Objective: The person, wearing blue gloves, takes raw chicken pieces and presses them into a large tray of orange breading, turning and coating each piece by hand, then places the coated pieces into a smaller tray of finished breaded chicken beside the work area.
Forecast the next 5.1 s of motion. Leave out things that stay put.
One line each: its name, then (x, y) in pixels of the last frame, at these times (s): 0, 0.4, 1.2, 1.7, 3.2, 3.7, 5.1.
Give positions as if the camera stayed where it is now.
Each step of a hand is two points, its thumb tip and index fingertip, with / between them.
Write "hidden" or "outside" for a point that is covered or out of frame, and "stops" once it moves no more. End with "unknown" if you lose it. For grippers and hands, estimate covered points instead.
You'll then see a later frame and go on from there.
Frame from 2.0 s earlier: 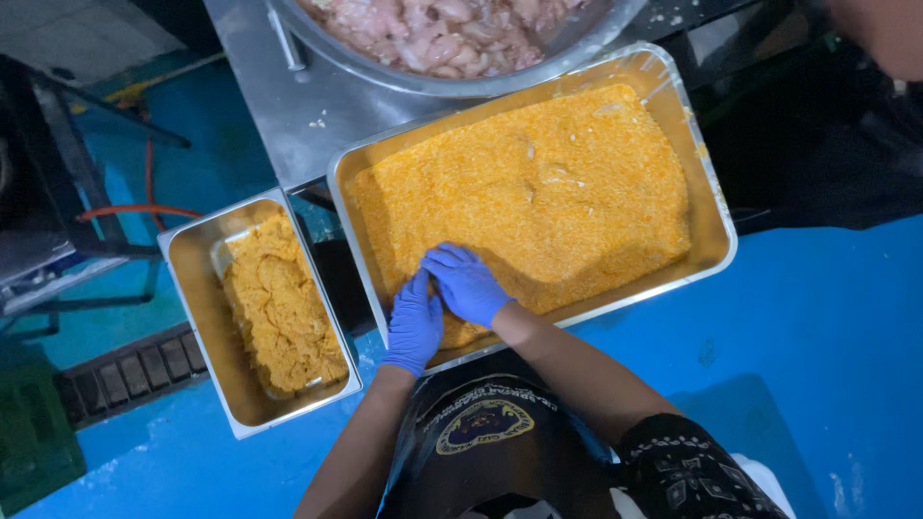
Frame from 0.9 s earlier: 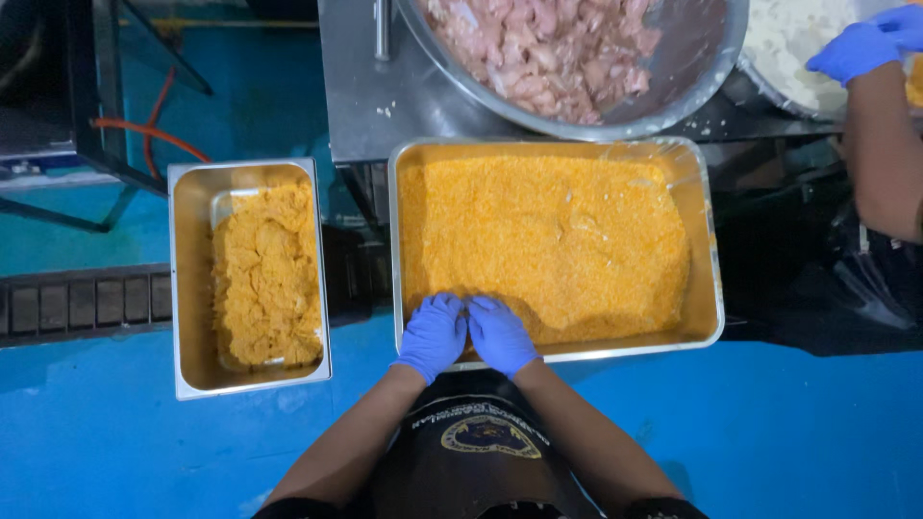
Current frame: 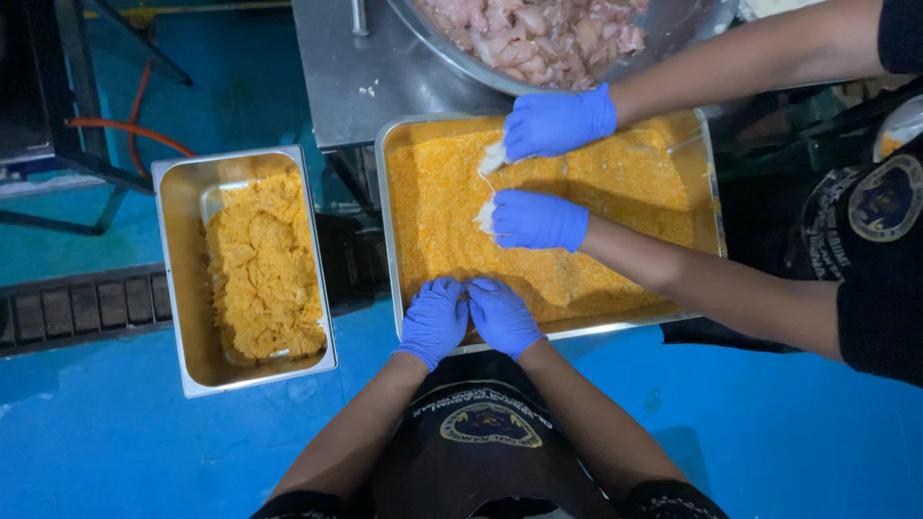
left hand: (462, 306)/(459, 291) (466, 299)/(459, 283) (473, 231)/(478, 218) (460, 255)/(451, 235) (490, 200)/(492, 184) (464, 286)/(460, 281) (435, 270)/(433, 251)
right hand: (473, 304)/(467, 288) (480, 291)/(483, 272) (513, 236)/(502, 220) (481, 262)/(479, 258) (550, 199)/(542, 186) (505, 281)/(506, 274) (452, 325)/(449, 310)

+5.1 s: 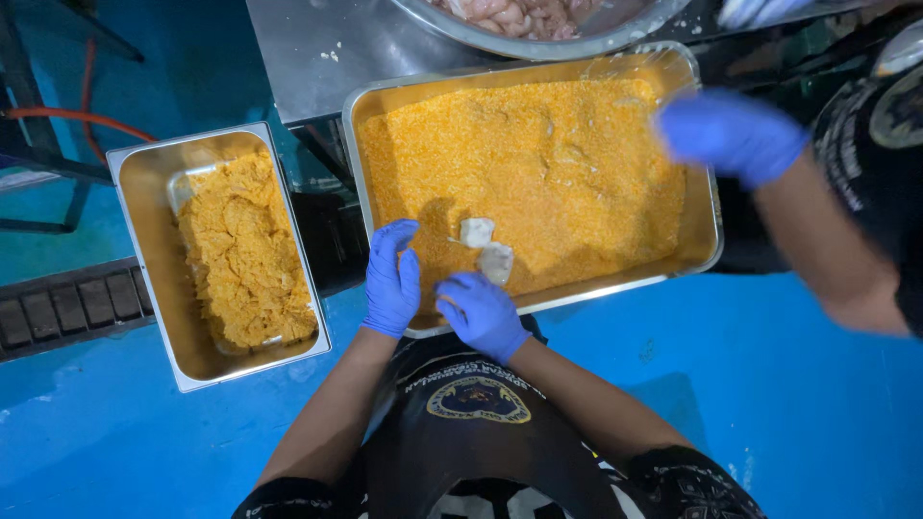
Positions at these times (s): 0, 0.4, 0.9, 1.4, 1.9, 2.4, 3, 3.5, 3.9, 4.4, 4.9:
left hand: (418, 250)/(414, 231) (436, 274)/(412, 252) (471, 239)/(465, 226) (453, 269)/(449, 248) (444, 250)/(441, 236) (503, 260)/(511, 252) (452, 268)/(453, 252) (449, 272)/(453, 258) (450, 256)/(449, 243) (461, 250)/(458, 239) (476, 237)/(467, 215)
right hand: (440, 306)/(436, 290) (434, 277)/(435, 257) (499, 232)/(490, 222) (479, 278)/(474, 263) (464, 243)/(450, 234) (523, 257)/(518, 245) (492, 281)/(490, 265) (594, 223)/(597, 211) (629, 133)/(654, 129) (638, 172)/(633, 159) (531, 270)/(508, 248)

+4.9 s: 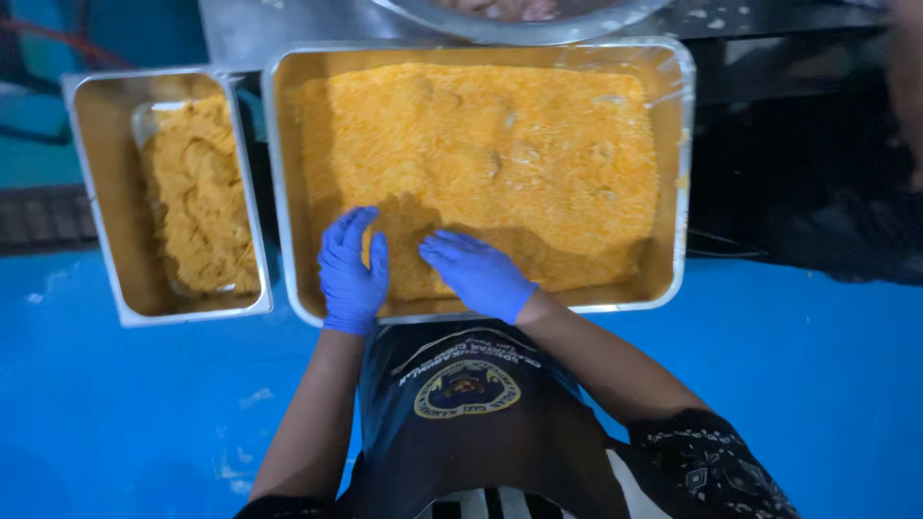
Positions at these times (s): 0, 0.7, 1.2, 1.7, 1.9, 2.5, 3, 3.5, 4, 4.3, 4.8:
chicken piece: hidden hidden hidden (404, 261) (386, 251) (375, 247) hidden hidden hidden hidden hidden
left hand: (381, 236)/(371, 212) (314, 238)/(266, 208) (309, 243)/(262, 216) (303, 246)/(259, 221) (297, 247)/(255, 222) (290, 250)/(252, 225) stops
right hand: (448, 278)/(425, 250) (431, 290)/(394, 276) (431, 276)/(405, 260) (413, 271)/(409, 244) (394, 256)/(395, 233) (392, 245)/(386, 235) (355, 297)/(328, 247) (345, 301)/(322, 255) (373, 295)/(336, 263) (383, 297)/(343, 254) (375, 252)/(363, 230)

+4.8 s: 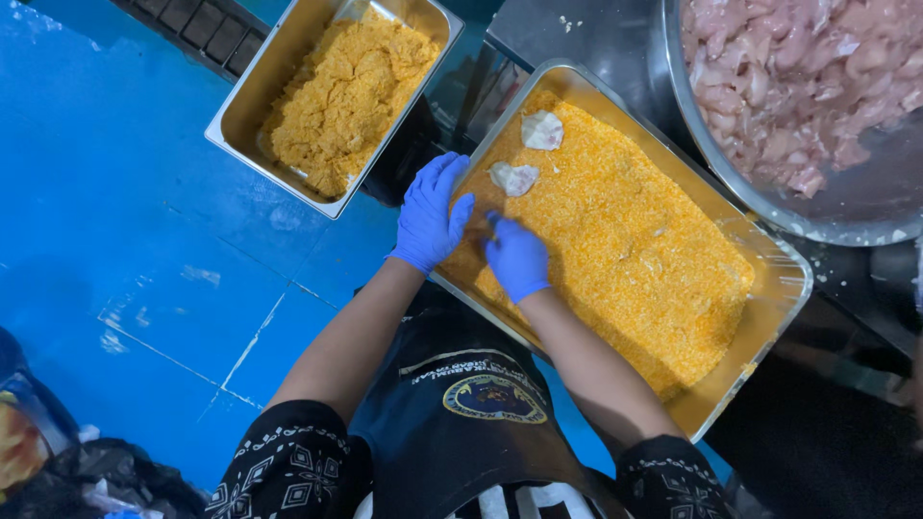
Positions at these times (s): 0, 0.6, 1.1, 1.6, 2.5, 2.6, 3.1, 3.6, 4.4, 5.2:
chicken piece: hidden (554, 223) (370, 5) hidden hidden hidden hidden hidden hidden hidden
chicken piece: hidden hidden hidden hidden hidden hidden (528, 235) (509, 240) hidden (536, 249)
left hand: (472, 198)/(463, 158) (477, 211)/(474, 194) (470, 249)/(487, 218) (465, 261)/(468, 248) (476, 257)/(486, 238) (475, 257)/(486, 236) (478, 252)/(489, 232) (478, 256)/(467, 247) (468, 266)/(460, 254) (474, 264)/(460, 253)
right hand: (491, 245)/(493, 221) (572, 230)/(577, 220) outside (530, 244)/(539, 235) (556, 209)/(541, 216) (550, 209)/(539, 208) (523, 262)/(537, 251) (511, 258)/(523, 245) (490, 252)/(503, 224) (548, 254)/(554, 246)

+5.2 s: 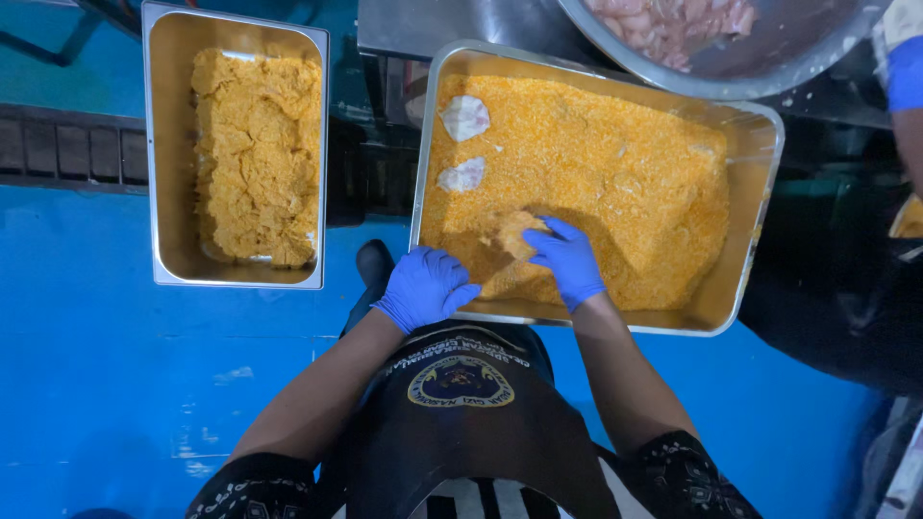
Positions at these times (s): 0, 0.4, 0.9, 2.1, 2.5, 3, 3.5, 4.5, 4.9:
chicken piece: (519, 234) (455, 193) hidden hidden hidden hidden hidden hidden hidden
chicken piece: hidden hidden hidden (540, 180) (542, 191) (510, 202) (526, 196) (510, 202) (510, 202)
right hand: (533, 235)/(534, 220) (471, 194)/(466, 177) (401, 177)/(396, 162) (509, 184)/(538, 162) (547, 189)/(552, 171) (472, 287)/(492, 246) (513, 215)/(530, 195) (480, 219)/(514, 166) (507, 227)/(519, 179)

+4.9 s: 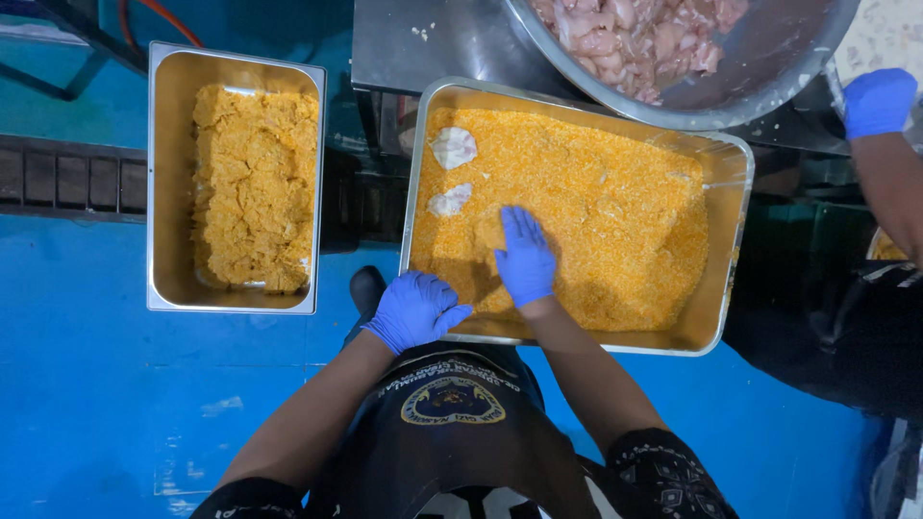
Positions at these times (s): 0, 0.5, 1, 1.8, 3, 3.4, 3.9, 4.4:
right hand: (495, 250)/(505, 205) (527, 231)/(540, 202) (461, 258)/(483, 209) (501, 229)/(510, 218) (503, 263)/(505, 271) (495, 229)/(482, 224) (499, 194)/(482, 195) (480, 197)/(471, 201)

